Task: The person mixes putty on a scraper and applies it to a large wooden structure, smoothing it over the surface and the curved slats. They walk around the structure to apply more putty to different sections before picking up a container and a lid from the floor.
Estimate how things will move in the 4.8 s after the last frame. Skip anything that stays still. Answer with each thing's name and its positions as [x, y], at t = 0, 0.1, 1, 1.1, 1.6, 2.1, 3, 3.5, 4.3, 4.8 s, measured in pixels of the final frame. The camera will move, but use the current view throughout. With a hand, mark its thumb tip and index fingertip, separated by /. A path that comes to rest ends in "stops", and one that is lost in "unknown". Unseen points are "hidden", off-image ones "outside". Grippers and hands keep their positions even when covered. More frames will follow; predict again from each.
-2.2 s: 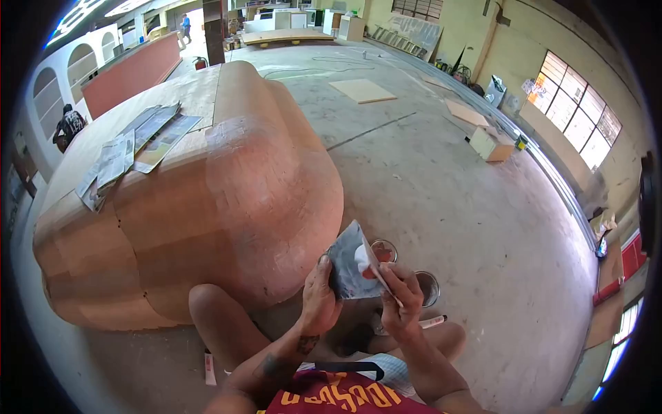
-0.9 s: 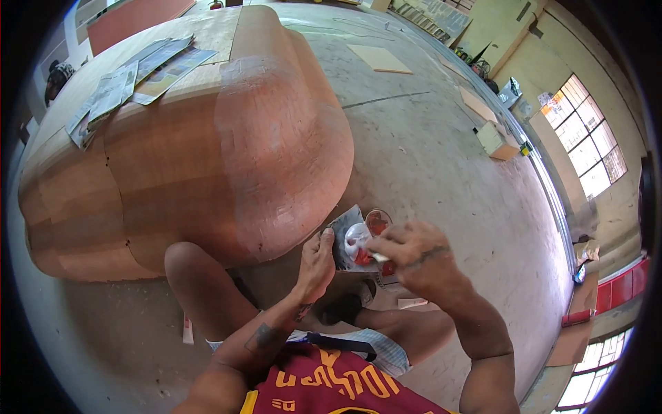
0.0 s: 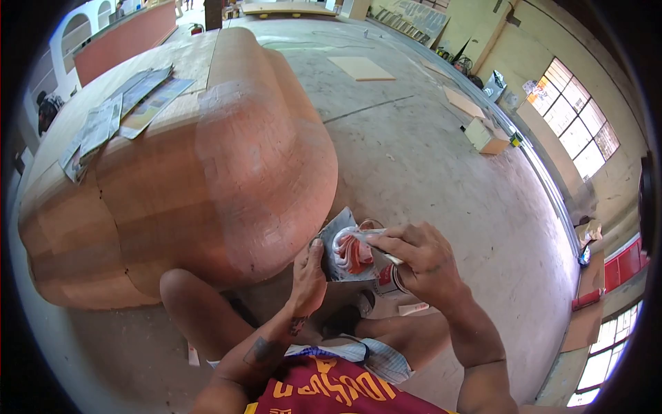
wide metal putty scraper: [343, 248] [343, 242] [342, 246] [342, 246] [341, 243] [352, 241] [362, 240] [353, 238] [352, 240] [362, 238]
metal putty scraper with pale handle: [379, 246] [385, 230] [380, 255] [379, 256] [417, 247] [416, 262] [408, 249] [425, 256] [377, 283] [382, 270]
left hand: [318, 243]/[334, 240] [313, 237]/[332, 233] [312, 237]/[329, 233] [312, 238]/[329, 235] [311, 236]/[328, 232] [319, 233]/[338, 228] [331, 228]/[355, 225] [317, 231]/[339, 225] [324, 236]/[337, 241] [351, 257]/[352, 253]
right hand: [393, 258]/[377, 239] [400, 253]/[392, 229] [373, 272]/[384, 246] [372, 274]/[381, 247] [420, 261]/[430, 242] [410, 282]/[432, 264] [422, 262]/[417, 245] [429, 272]/[438, 254] [390, 288]/[389, 273] [391, 265]/[388, 251]

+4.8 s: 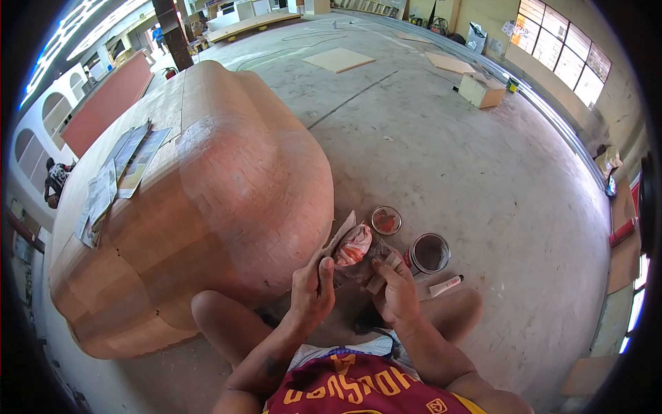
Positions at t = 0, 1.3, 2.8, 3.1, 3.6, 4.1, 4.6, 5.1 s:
wide metal putty scraper: [338, 238] [296, 233] [318, 240] [313, 241] [328, 257] [334, 258] [326, 249] [331, 248]
metal putty scraper with pale handle: [370, 265] [373, 245] [378, 242] [320, 269] [327, 251] [342, 241] [364, 235] [368, 248]
left hand: [329, 259]/[334, 254] [270, 237]/[286, 229] [288, 243]/[308, 234] [291, 244]/[312, 241] [303, 251]/[324, 253] [306, 253]/[326, 254] [293, 250]/[311, 239] [297, 251]/[318, 239]
right hand: [379, 258]/[374, 243] [387, 260]/[388, 253] [389, 261]/[379, 240] [354, 266]/[328, 254] [344, 270]/[325, 262] [367, 258]/[339, 245] [369, 254]/[372, 227] [374, 266]/[382, 240]

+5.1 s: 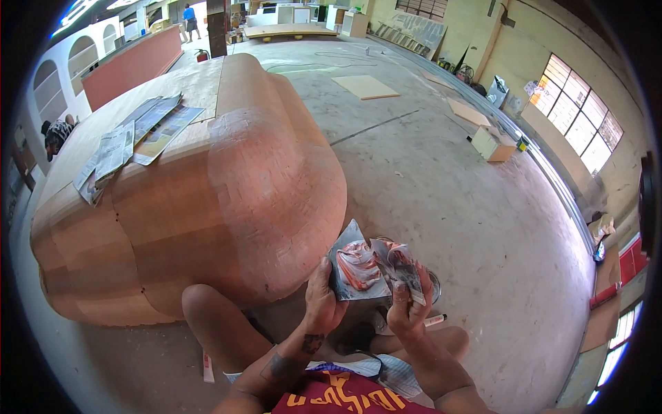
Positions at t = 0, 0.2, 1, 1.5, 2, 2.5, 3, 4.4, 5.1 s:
wide metal putty scraper: [354, 264] [355, 264] [352, 267] [356, 262] [370, 276] [367, 266] [338, 250] [343, 281] [340, 282]
metal putty scraper with pale handle: [398, 268] [397, 267] [389, 291] [385, 297] [411, 259] [394, 276] [391, 288] [365, 301] [365, 290]
left hand: [321, 261]/[343, 254] [321, 261]/[342, 255] [322, 261]/[339, 259] [331, 260]/[341, 273] [367, 282]/[366, 295] [342, 256]/[361, 255] [308, 243]/[328, 241] [321, 281]/[343, 282] [316, 275]/[334, 274]
right hand: [399, 285]/[413, 263] [396, 284]/[409, 262] [385, 298]/[384, 276] [395, 302]/[391, 292] [418, 266]/[416, 257] [396, 290]/[400, 268] [396, 296]/[398, 283] [373, 320]/[370, 299] [369, 313]/[371, 283]

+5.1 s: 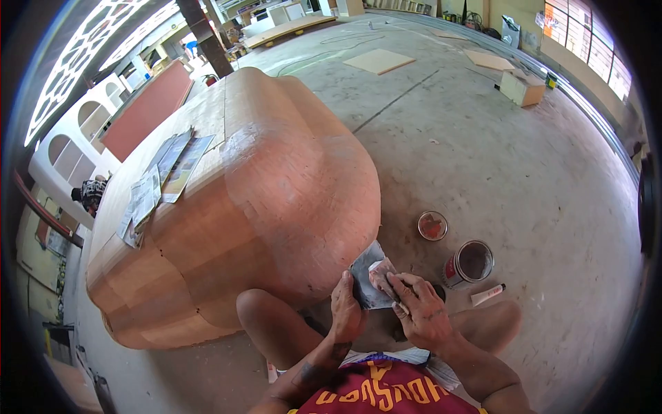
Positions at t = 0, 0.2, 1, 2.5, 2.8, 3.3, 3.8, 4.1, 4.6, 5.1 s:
wide metal putty scraper: [369, 276] [360, 275] [351, 253] [198, 139] [195, 141] [194, 142] [209, 133] [213, 133] [219, 127] [208, 147]
metal putty scraper with pale handle: [389, 285] [385, 286] [405, 296] [408, 187] [408, 194] [419, 180] [398, 147] [390, 140] [389, 142] [388, 129]
left hand: [343, 273]/[362, 269] [336, 271]/[356, 265] [323, 259]/[342, 254] [194, 134]/[192, 143] [190, 143]/[186, 144] [191, 147]/[185, 143] [205, 127]/[203, 135] [205, 124]/[204, 135] [206, 121]/[210, 132] [196, 140]/[195, 145]
right hand: [397, 308]/[392, 277] [393, 306]/[390, 274] [416, 302]/[411, 286] [417, 184]/[406, 183] [417, 193]/[406, 193] [426, 176]/[418, 178] [404, 140]/[397, 147] [396, 133]/[391, 140] [395, 134]/[388, 142] [392, 124]/[388, 130]

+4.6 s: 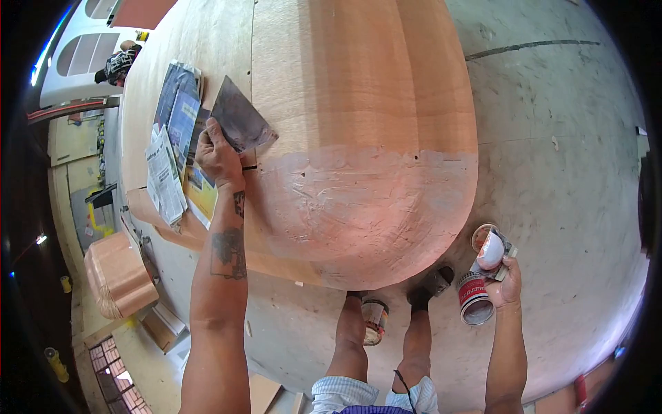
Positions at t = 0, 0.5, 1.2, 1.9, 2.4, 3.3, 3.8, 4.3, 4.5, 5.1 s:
wide metal putty scraper: [240, 119] [230, 124] [214, 111] [210, 121] [215, 125] [243, 124] stops
metal putty scraper with pale handle: [494, 255] [512, 225] [494, 178] [487, 173] [487, 173] [484, 175] [471, 173] [437, 172] [426, 171] [402, 199]
left hand: [211, 119]/[226, 130] [208, 131]/[209, 124] [214, 144]/[202, 119] [213, 142]/[198, 120] [219, 141]/[197, 125] [213, 120]/[229, 125] [215, 122]/[232, 134] [216, 121]/[231, 132] [217, 121]/[232, 131] [211, 123]/[225, 138]
right hand: [506, 258]/[496, 244] [522, 227]/[514, 217] [500, 178]/[494, 174] [493, 171]/[486, 167] [490, 177]/[483, 158] [483, 175]/[483, 160] [464, 179]/[475, 166] [434, 184]/[448, 166] [422, 181]/[439, 163] [402, 206]/[402, 193]

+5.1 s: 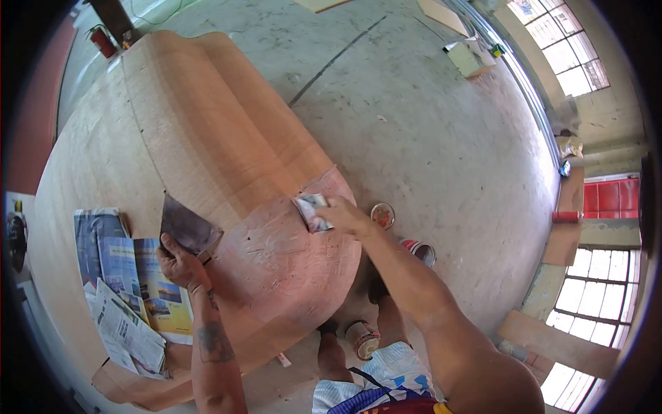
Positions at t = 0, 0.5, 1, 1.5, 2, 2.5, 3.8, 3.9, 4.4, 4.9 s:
wide metal putty scraper: [188, 228] [241, 295] [308, 329] [374, 248] [344, 222] [338, 235] [294, 347] [288, 354] [278, 370] [273, 382]
metal putty scraper with pale handle: [312, 211] [379, 271] [346, 357] [399, 212] [350, 165] [341, 161] [323, 172] [318, 175] [301, 197] [290, 206]
left hand: [165, 234]/[176, 246] [205, 302]/[217, 293] [267, 333]/[295, 313] [342, 242]/[356, 233] [328, 219]/[342, 217] [319, 230]/[330, 227] [257, 347]/[268, 335] [252, 354]/[264, 342] [244, 370]/[255, 355] [238, 383]/[248, 364]
right hand: [316, 213]/[310, 210] [404, 289]/[384, 247] [364, 376]/[344, 400] [415, 233]/[405, 213] [350, 167]/[343, 165] [344, 159]/[333, 157] [321, 181]/[319, 168] [315, 183]/[315, 169] [302, 198]/[292, 187] [288, 211]/[279, 195]

